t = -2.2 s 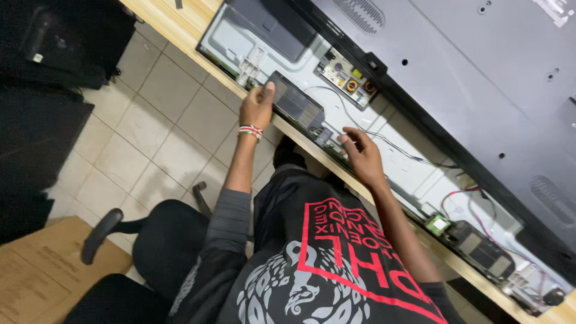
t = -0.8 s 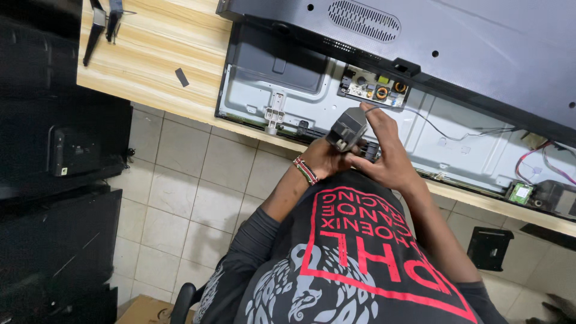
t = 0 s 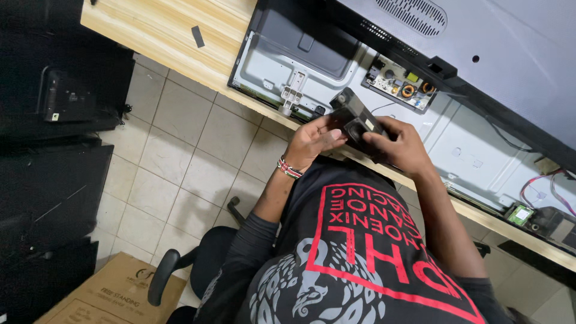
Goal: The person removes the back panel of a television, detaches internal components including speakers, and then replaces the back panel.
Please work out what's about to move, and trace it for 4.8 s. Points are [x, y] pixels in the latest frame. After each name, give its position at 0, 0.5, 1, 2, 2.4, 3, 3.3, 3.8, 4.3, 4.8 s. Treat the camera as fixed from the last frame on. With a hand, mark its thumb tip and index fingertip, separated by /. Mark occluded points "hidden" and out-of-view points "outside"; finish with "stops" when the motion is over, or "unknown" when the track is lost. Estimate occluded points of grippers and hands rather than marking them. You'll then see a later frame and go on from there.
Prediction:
black speaker box: [358, 121] [345, 122] [341, 121] [346, 123] [348, 123] [349, 123] [350, 124] [355, 122] stops
left hand: [341, 132]/[343, 116] [336, 132]/[330, 140] [337, 125]/[331, 141] [334, 129]/[329, 131] [340, 127]/[332, 135] [335, 131]/[326, 134] [338, 128]/[330, 127] [347, 130]/[337, 121] [337, 132]/[327, 133] [343, 133]/[335, 131]
right hand: [361, 138]/[365, 121] [348, 143]/[363, 109] [345, 142]/[360, 108] [383, 134]/[385, 117] [380, 135]/[384, 117] [371, 156]/[383, 118] [373, 158]/[383, 119] [379, 154]/[389, 115] [369, 159]/[386, 119] [374, 156]/[386, 117]

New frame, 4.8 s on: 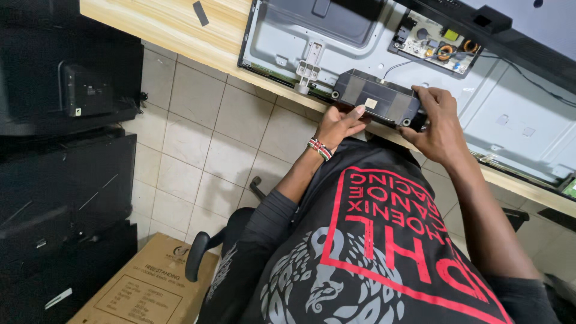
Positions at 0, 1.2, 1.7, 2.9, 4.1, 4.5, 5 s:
left hand: [364, 109]/[355, 107] [366, 105]/[358, 115] [347, 101]/[333, 77] [336, 99]/[336, 86] [330, 90]/[333, 88] [331, 89]/[332, 88] [336, 91]/[330, 85]
right hand: [400, 133]/[413, 88] [397, 122]/[410, 85] [390, 123]/[407, 83] [390, 124]/[402, 85] [384, 125]/[398, 86] [387, 120]/[397, 80] [402, 108]/[398, 81]

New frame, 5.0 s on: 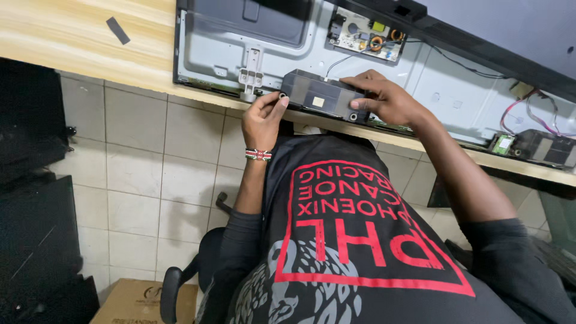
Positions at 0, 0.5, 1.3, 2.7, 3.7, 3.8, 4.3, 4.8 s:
black speaker box: [546, 148] [546, 148] [546, 148] [546, 148] [546, 148] [546, 148] [538, 148] [513, 142]
left hand: [286, 98]/[279, 92] [283, 97]/[279, 93] [284, 97]/[278, 88] [286, 95]/[281, 90] [331, 99]/[338, 104] [383, 102]/[386, 108] [539, 175]/[575, 141] [521, 163]/[566, 134]
right hand: [352, 106]/[344, 80] [351, 103]/[348, 80] [343, 120]/[347, 74] [339, 121]/[340, 75] [444, 120]/[444, 112] [481, 141]/[482, 134] outside outside/[573, 159]

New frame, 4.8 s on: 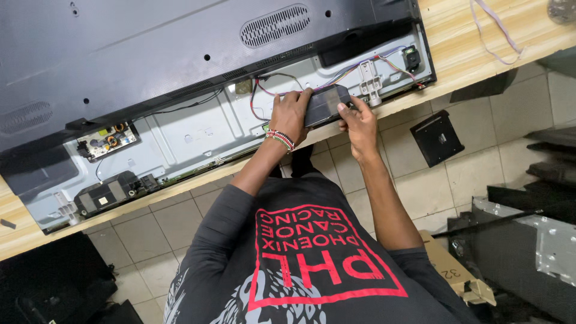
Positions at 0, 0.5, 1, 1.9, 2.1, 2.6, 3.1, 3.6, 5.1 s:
black speaker box: [324, 105] [325, 102] [332, 114] [324, 113] [323, 112] [320, 109] stops
left hand: [310, 130]/[311, 88] [315, 139]/[297, 90] [243, 128]/[244, 119] [293, 140]/[288, 133] [292, 136]/[289, 134] [286, 133]/[284, 133] [284, 133]/[283, 132] [286, 135]/[285, 135] [285, 136]/[290, 138]
right hand: [341, 105]/[348, 97] [319, 113]/[312, 96] [315, 120]/[293, 105] [315, 131]/[296, 105] [310, 138]/[298, 102] [348, 103]/[351, 95] [349, 99]/[345, 93] [347, 100]/[344, 90] [355, 110]/[352, 104]

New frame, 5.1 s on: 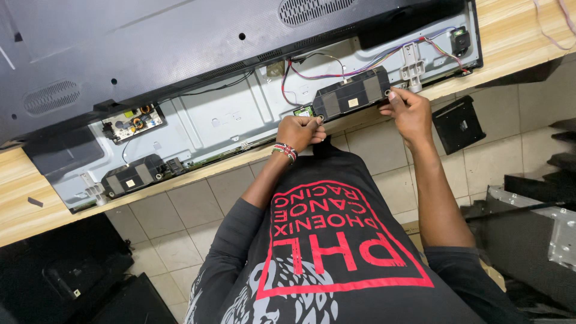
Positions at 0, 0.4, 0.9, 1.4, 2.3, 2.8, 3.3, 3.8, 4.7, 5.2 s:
black speaker box: [352, 95] [353, 94] [355, 90] [351, 92] [334, 99] [334, 99] hidden hidden hidden hidden
dark grey TV back panel: [171, 36] [171, 36] [171, 36] [171, 36] outside [142, 21] [173, 92] [189, 99] [187, 95] [192, 89]
left hand: [318, 121]/[322, 123] [320, 120]/[318, 122] [330, 120]/[331, 78] [326, 124]/[322, 85] [59, 143]/[8, 63] [56, 190]/outside [104, 210]/[58, 159] [124, 207]/[85, 156] [100, 186]/[86, 155] [122, 197]/[83, 147]
right hand: [395, 95]/[390, 88] [396, 96]/[392, 88] [389, 93]/[389, 90] [387, 92]/[400, 88] [364, 43]/outside unknown

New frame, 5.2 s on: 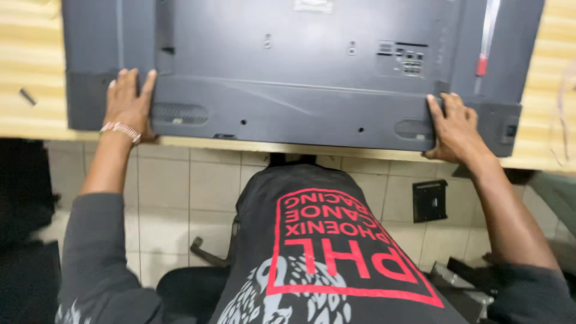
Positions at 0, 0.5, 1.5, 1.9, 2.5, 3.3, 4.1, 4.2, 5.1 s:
dark grey TV back panel: [308, 63] [309, 60] [306, 61] [308, 59] [309, 61] [317, 64] [337, 72] [342, 73] [344, 52]
left hand: [156, 139]/[151, 72] [162, 146]/[146, 78] [179, 146]/[179, 82] [182, 145]/[177, 81] [181, 148]/[174, 82] [323, 165]/[322, 154] [336, 146]/[334, 133] [336, 153]/[331, 121] [344, 130]/[325, 93]
right hand: [424, 160]/[431, 97] [434, 142]/[482, 87] [428, 152]/[438, 92] [425, 151]/[440, 90] [426, 151]/[444, 90] [433, 154]/[433, 151] [496, 148]/[499, 155] [510, 146]/[521, 147] [508, 102]/[528, 108]

